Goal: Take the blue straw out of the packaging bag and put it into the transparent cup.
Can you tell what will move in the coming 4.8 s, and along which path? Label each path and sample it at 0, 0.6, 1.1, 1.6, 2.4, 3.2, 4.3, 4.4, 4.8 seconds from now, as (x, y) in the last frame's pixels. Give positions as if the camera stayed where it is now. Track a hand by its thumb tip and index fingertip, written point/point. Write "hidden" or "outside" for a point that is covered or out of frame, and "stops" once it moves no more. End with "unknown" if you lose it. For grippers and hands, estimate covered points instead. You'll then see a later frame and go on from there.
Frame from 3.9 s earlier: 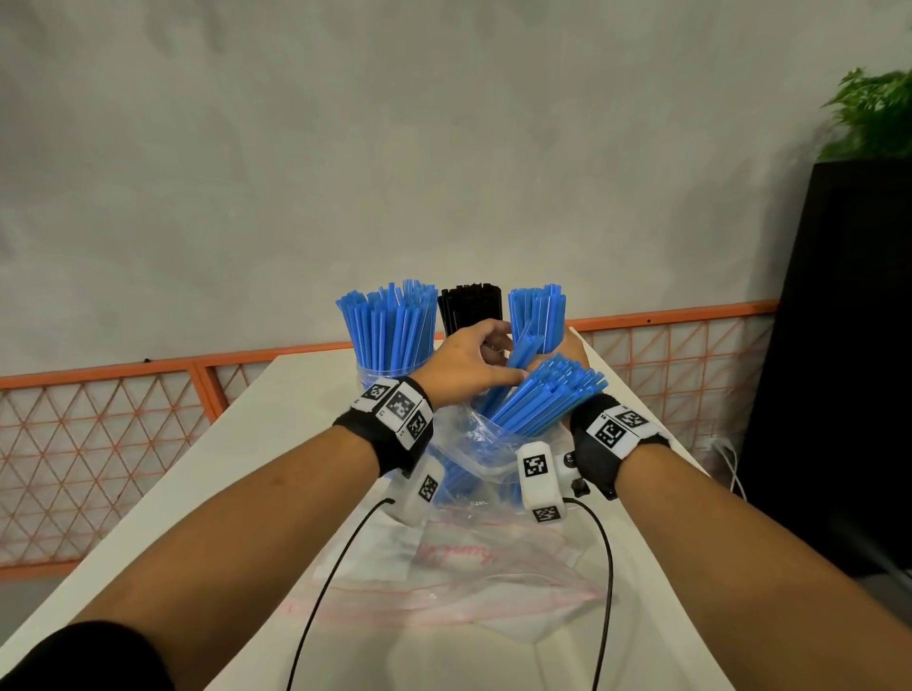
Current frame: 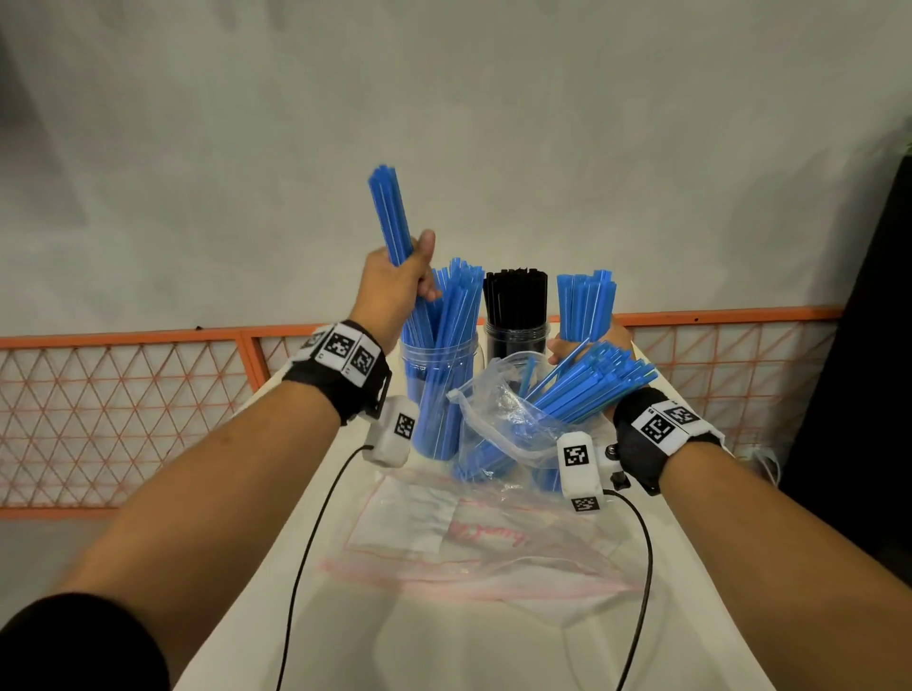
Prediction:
large bundle of blue straws: (584, 328) (584, 322) (582, 319) (584, 313) (557, 366) (558, 364) (570, 367) stops
bunch of blue straws: (403, 256) (430, 318) hidden hidden hidden hidden hidden hidden hidden
bunch of blue straws: (559, 407) (559, 407) (559, 407) (578, 380) hidden hidden hidden hidden hidden
bunch of blue straws: hidden hidden hidden hidden hidden hidden (502, 363) (495, 326) (415, 225)
clear plastic packaging bag: (513, 425) (513, 425) (513, 425) (529, 452) (547, 441) (537, 441) (522, 432) stops
left hand: (430, 228)/(422, 270) (440, 230)/(433, 181) (567, 427)/(556, 344) (602, 410)/(577, 341) (563, 328)/(550, 310) (563, 329)/(558, 304) (527, 344)/(528, 341) (515, 311)/(517, 309) (442, 196)/(443, 188)
right hand: (534, 336)/(546, 350) (544, 345)/(565, 342) (546, 346)/(523, 350) (560, 336)/(573, 332) (542, 363)/(552, 313) (537, 348)/(547, 315) (537, 346)/(553, 319) stops

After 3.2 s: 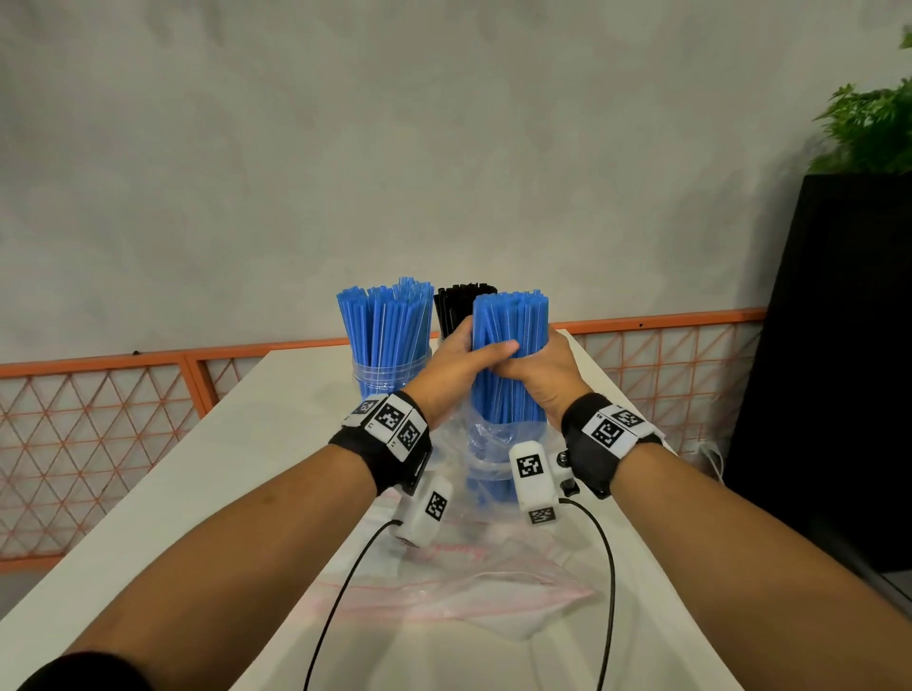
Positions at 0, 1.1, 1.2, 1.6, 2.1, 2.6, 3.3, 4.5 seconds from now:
bunch of blue straws: hidden (454, 378) (445, 343) (358, 247) (359, 412) (352, 414) (325, 251) hidden
clear plastic packaging bag: (487, 456) (469, 449) stops
left hand: (511, 343)/(506, 319) (477, 359)/(478, 356) (464, 328)/(466, 325) (384, 218)/(385, 211) (384, 371)/(377, 387) (384, 381)/(370, 404) (360, 232)/(358, 260) (407, 245)/(409, 205)

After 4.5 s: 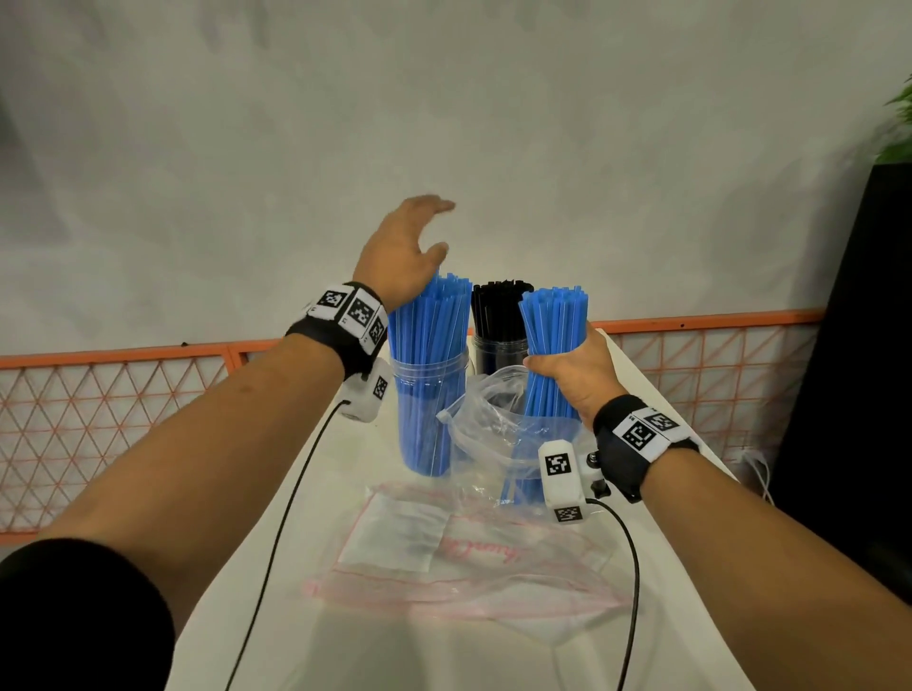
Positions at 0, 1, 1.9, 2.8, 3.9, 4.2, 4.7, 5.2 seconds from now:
bunch of blue straws: hidden hidden (491, 378) (392, 356) (380, 402) (358, 314) (378, 249) (406, 277)
left hand: (445, 241)/(448, 201) (547, 344)/(535, 323) (517, 358)/(514, 359) (411, 311)/(421, 311) (410, 378)/(395, 403) (390, 284)/(386, 333) (408, 229)/(404, 263) (432, 265)/(427, 287)

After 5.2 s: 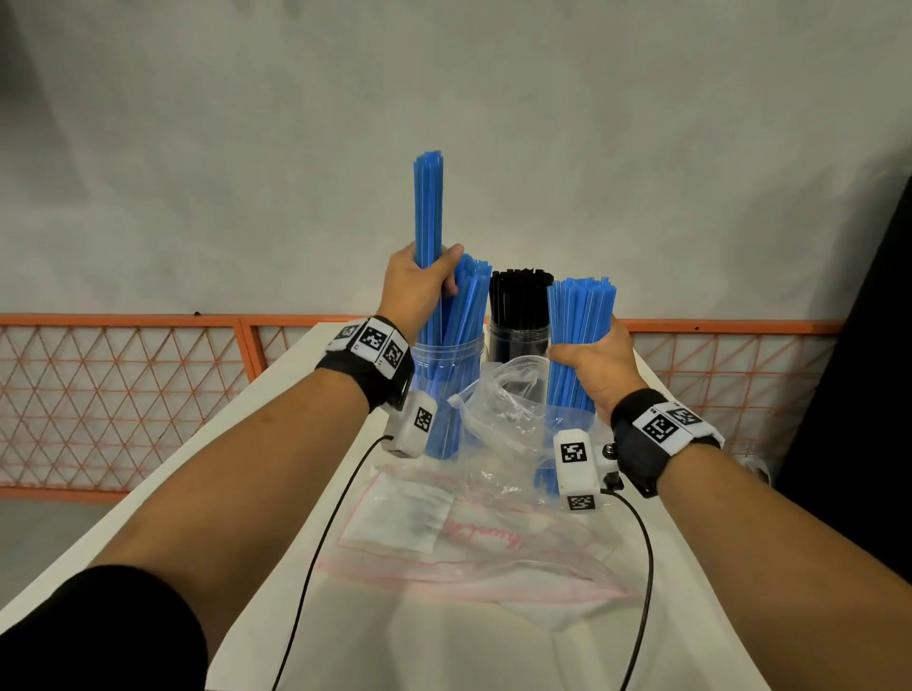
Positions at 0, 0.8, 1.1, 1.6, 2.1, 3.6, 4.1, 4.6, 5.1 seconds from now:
bunch of blue straws: hidden hidden hidden hidden hidden (467, 224) (413, 372) (417, 383) (388, 303)
left hand: (456, 246)/(450, 267) (445, 241)/(462, 192) (501, 251)/(502, 234) (565, 336)/(549, 315) (562, 323)/(553, 308) (492, 184)/(489, 192) (435, 338)/(438, 351) (450, 345)/(439, 369) (426, 273)/(416, 317)
right hand: (544, 343)/(571, 320) (543, 343)/(569, 319) (542, 343)/(569, 318) (536, 341)/(552, 313) (539, 340)/(556, 313) (547, 347)/(558, 329) stops

